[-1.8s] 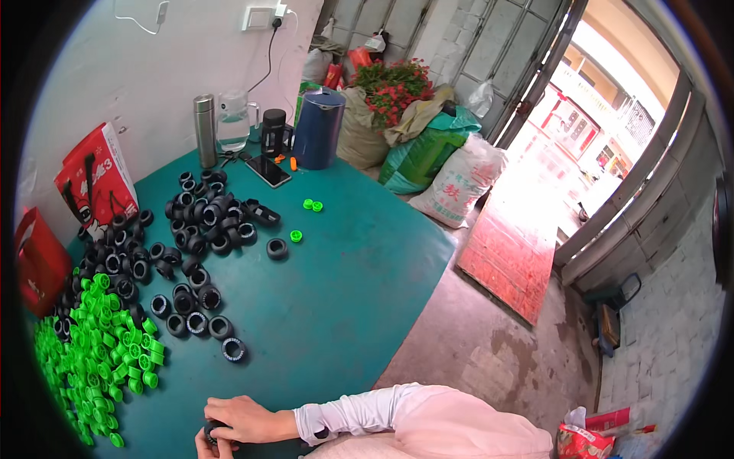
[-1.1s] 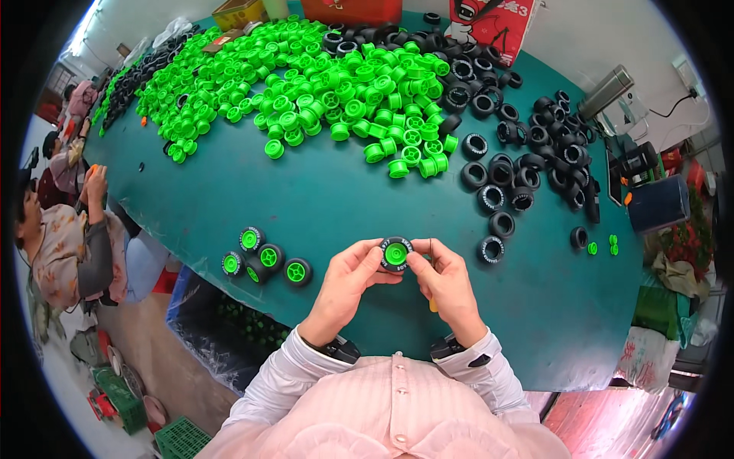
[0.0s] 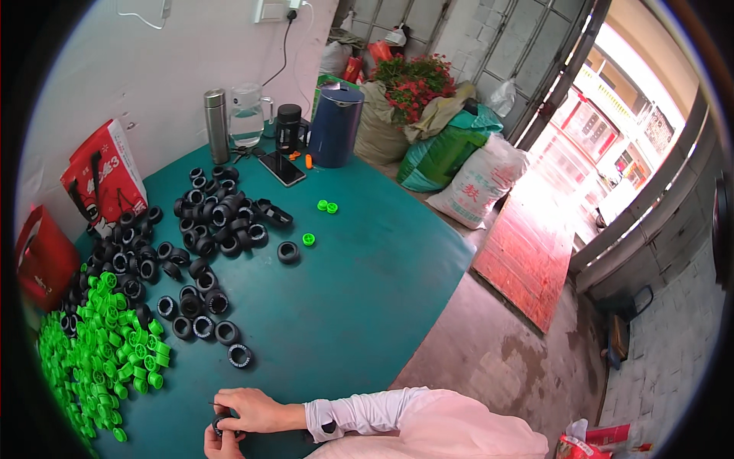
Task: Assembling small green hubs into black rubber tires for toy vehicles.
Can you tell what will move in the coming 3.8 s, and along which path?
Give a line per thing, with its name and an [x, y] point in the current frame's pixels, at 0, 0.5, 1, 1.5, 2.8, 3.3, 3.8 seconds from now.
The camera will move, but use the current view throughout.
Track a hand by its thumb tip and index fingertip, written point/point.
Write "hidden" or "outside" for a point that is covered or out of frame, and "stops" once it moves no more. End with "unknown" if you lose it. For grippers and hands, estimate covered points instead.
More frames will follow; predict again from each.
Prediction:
black toy tire with green hub: [225, 425] [231, 428] [233, 429] [232, 432] [229, 429] [231, 439] [229, 437]
left hand: [225, 428]/[224, 420] [232, 430]/[225, 420] [231, 431]/[226, 421] [232, 435]/[226, 425] [225, 432]/[222, 425] [231, 442]/[221, 435] [226, 441]/[221, 432]
right hand: [223, 423]/[226, 410] [228, 424]/[229, 417] [231, 424]/[229, 416] [234, 425]/[236, 419] [236, 425]/[230, 418] [234, 435]/[227, 426] [227, 432]/[228, 426]

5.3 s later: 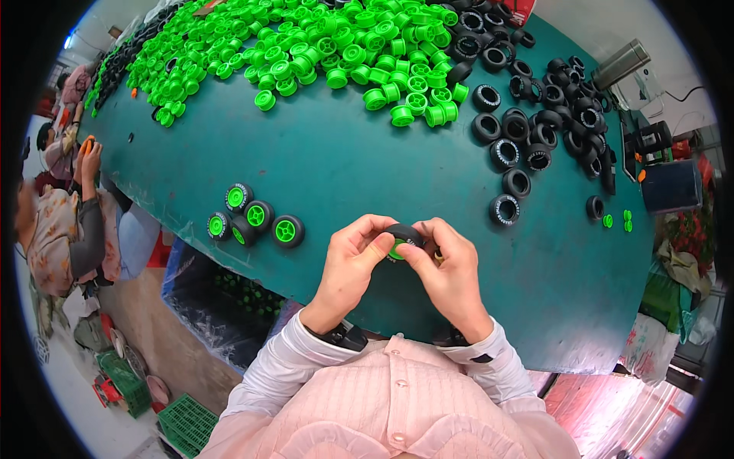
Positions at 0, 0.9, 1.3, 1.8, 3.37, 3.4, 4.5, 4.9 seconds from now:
black toy tire with green hub: [400, 242] [409, 238] [433, 226] [407, 226] [381, 219] stops
small awl with yellow handle: [437, 252] hidden hidden [451, 238] [450, 211] [451, 210] [403, 225] [398, 218]
left hand: [395, 236]/[399, 227] [407, 238]/[409, 228] [428, 223]/[424, 215] [400, 225]/[404, 208] [387, 224]/[393, 198] [383, 220]/[390, 197] [394, 219]/[388, 190] [390, 219]/[384, 191]
right hand: [400, 248]/[414, 234] [421, 237]/[424, 234] [445, 213]/[440, 218] [417, 238]/[424, 223] [430, 216]/[428, 212] [435, 214]/[430, 210] [407, 229]/[412, 236] [406, 226]/[410, 231]

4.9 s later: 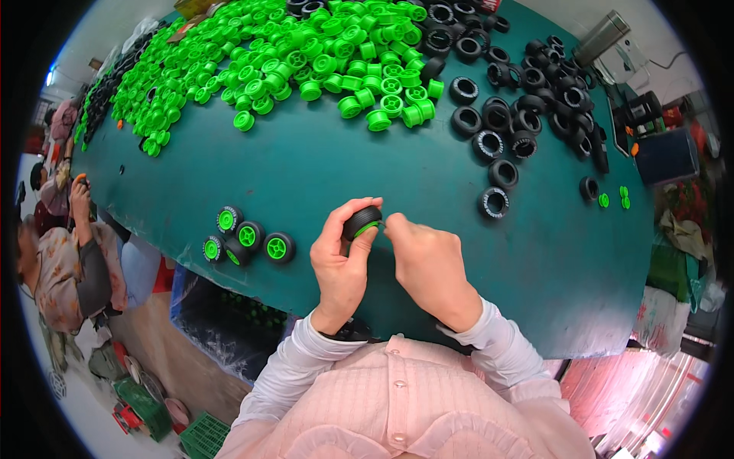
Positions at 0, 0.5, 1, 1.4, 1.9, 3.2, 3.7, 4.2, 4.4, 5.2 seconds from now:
black toy tire with green hub: [362, 224] [367, 214] [369, 213] [370, 217] [376, 219] [384, 216] [381, 227] [388, 219] stops
small awl with yellow handle: [383, 225] [386, 220] [390, 215] hidden hidden hidden hidden hidden hidden [431, 237]
left hand: [375, 226]/[366, 200] [377, 217]/[372, 188] [380, 214]/[370, 188] [377, 220]/[370, 190] [382, 223]/[381, 194] [393, 220]/[386, 191] [393, 233]/[399, 203] [397, 223]/[394, 194] [395, 227]/[398, 201] [392, 221]/[402, 195]
right hand: [392, 231]/[397, 236] [387, 227]/[389, 232] [391, 221]/[399, 223] [392, 224]/[393, 203] [393, 232]/[397, 204] [407, 230]/[405, 199] [409, 232]/[399, 207] [407, 228]/[410, 202] [410, 230]/[405, 202] [398, 236]/[408, 212]

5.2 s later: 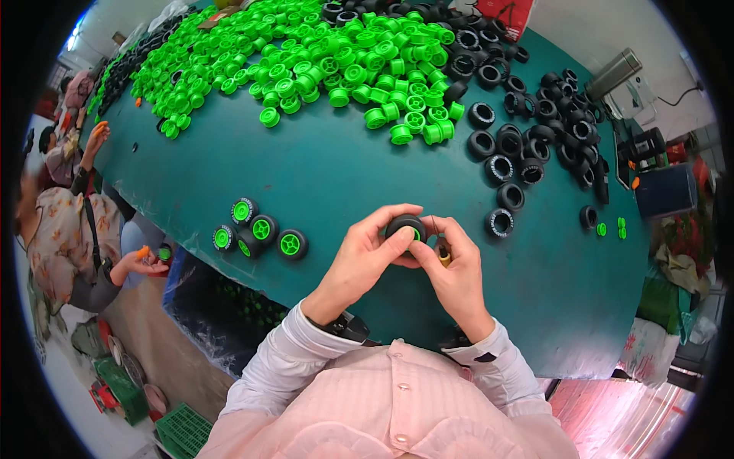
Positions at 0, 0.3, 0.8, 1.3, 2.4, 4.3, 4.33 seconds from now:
black toy tire with green hub: [405, 233] [416, 245] [417, 278] [422, 292] [430, 247] [435, 257] [429, 262]
left hand: [410, 230]/[420, 208] [404, 245]/[414, 226] [404, 274]/[414, 264] [413, 284]/[422, 282] [427, 239]/[432, 240] [431, 256]/[430, 240] [424, 259]/[424, 245]
right hand: [413, 246]/[423, 224] [421, 246]/[425, 233] [428, 282]/[432, 267] [424, 297]/[435, 276] [437, 249]/[446, 243] [445, 252]/[442, 248] [438, 252]/[437, 251]

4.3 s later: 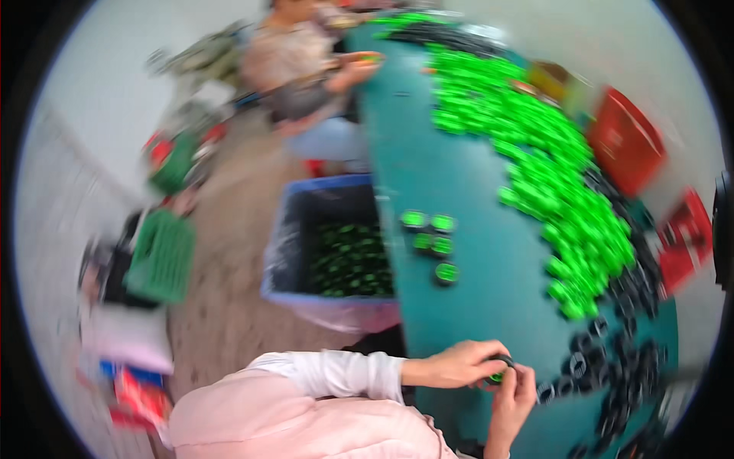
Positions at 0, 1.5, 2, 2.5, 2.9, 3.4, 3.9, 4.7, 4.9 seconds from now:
black toy tire with green hub: [499, 369] [402, 337] [381, 336] [402, 342] [403, 343] [408, 345] [416, 346] [413, 328] [410, 326]
left hand: [503, 364]/[508, 358] [398, 335]/[404, 321] [384, 333]/[387, 324] [401, 335]/[405, 329] [408, 338]/[413, 332] [409, 336]/[415, 331] [413, 342]/[426, 334] [411, 321]/[416, 324] [411, 320]/[416, 317]
right hand: [508, 370]/[507, 369] [404, 343]/[401, 335] [377, 340]/[378, 338] [395, 348]/[405, 349] [403, 348]/[403, 355] [401, 352]/[402, 355] [419, 348]/[420, 339] [416, 328]/[419, 326] [416, 323]/[415, 325]

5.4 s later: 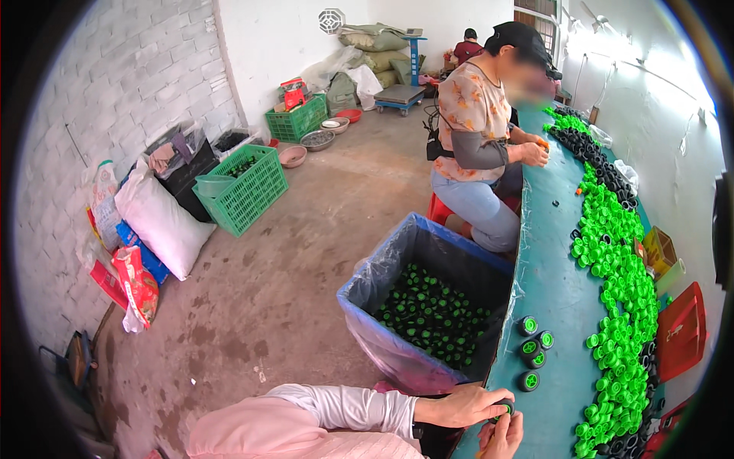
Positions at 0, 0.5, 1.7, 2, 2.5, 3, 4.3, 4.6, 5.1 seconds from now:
black toy tire with green hub: [501, 410] [503, 411] [501, 404] [500, 414] [506, 443] [511, 322] hidden hidden hidden
left hand: [503, 410]/[510, 398] [502, 401]/[508, 395] [501, 405]/[502, 399] [498, 409]/[500, 403] [507, 437]/[514, 432] [516, 314]/[511, 310] [495, 291]/[495, 271] [547, 329]/[555, 312] [553, 438]/[574, 437]
right hand: [508, 412]/[501, 420] [502, 408]/[511, 402] [505, 408]/[502, 407] [502, 414]/[501, 413] [507, 447]/[513, 444] outside outside outside outside

